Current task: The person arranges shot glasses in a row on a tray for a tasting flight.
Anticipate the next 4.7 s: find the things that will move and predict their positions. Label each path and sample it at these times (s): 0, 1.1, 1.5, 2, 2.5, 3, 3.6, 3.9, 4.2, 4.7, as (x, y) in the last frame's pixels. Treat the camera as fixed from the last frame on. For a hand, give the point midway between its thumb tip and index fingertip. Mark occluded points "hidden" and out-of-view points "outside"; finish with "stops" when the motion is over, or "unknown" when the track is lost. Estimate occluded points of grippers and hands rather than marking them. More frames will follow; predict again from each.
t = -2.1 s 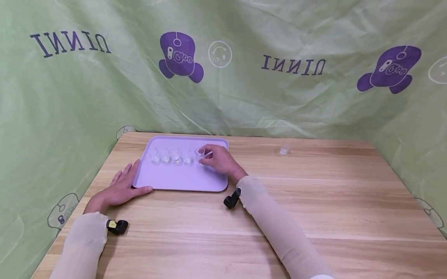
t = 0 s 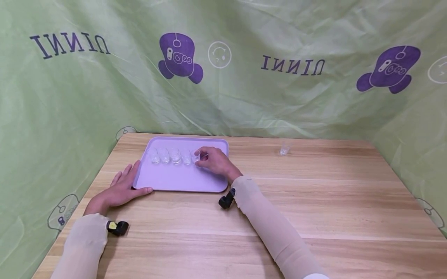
right hand: (195, 160) (218, 152) (240, 151) (268, 143) (284, 139) (287, 141) (284, 148) stops

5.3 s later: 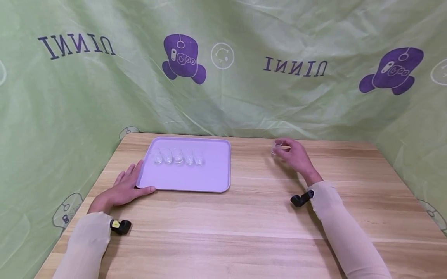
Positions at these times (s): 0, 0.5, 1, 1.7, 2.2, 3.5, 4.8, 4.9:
clear shot glass: (277, 148) (264, 148) (248, 149) (232, 150) (222, 152) (211, 156) stops
right hand: (275, 146) (261, 147) (245, 148) (229, 151) (220, 153) (208, 158) stops

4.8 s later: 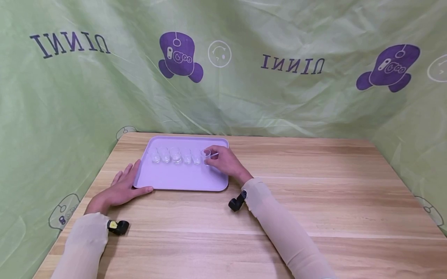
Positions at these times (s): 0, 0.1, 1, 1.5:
right hand: (204, 158) (204, 158) (205, 156) (213, 152)

